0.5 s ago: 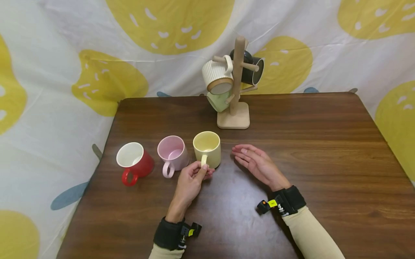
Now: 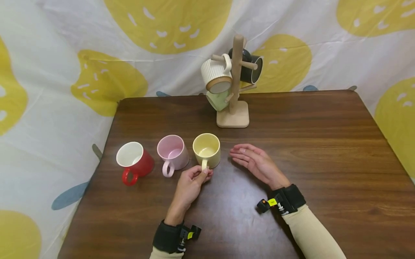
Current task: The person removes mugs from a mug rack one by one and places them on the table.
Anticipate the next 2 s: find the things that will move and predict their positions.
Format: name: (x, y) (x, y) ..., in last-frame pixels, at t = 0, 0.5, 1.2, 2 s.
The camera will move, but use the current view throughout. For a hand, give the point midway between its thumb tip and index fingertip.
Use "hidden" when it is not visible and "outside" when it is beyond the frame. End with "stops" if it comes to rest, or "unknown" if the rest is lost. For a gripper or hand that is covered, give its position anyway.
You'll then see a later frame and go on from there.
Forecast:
left hand: (207, 167) (203, 167) (194, 146) (199, 100)
right hand: (232, 148) (232, 149) (232, 148) (249, 135)

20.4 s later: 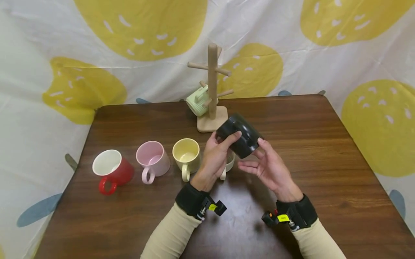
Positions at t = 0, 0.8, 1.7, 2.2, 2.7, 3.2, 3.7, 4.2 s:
black mug: (239, 136) (240, 136) (252, 155) (254, 156) (256, 152) (256, 151) (255, 150) (253, 149)
left hand: (231, 130) (233, 131) (246, 146) (250, 148) (251, 145) (246, 146) (236, 140) (232, 140)
right hand: (248, 138) (253, 149) (260, 148) (257, 159) (257, 164) (254, 163) (250, 162) (248, 163)

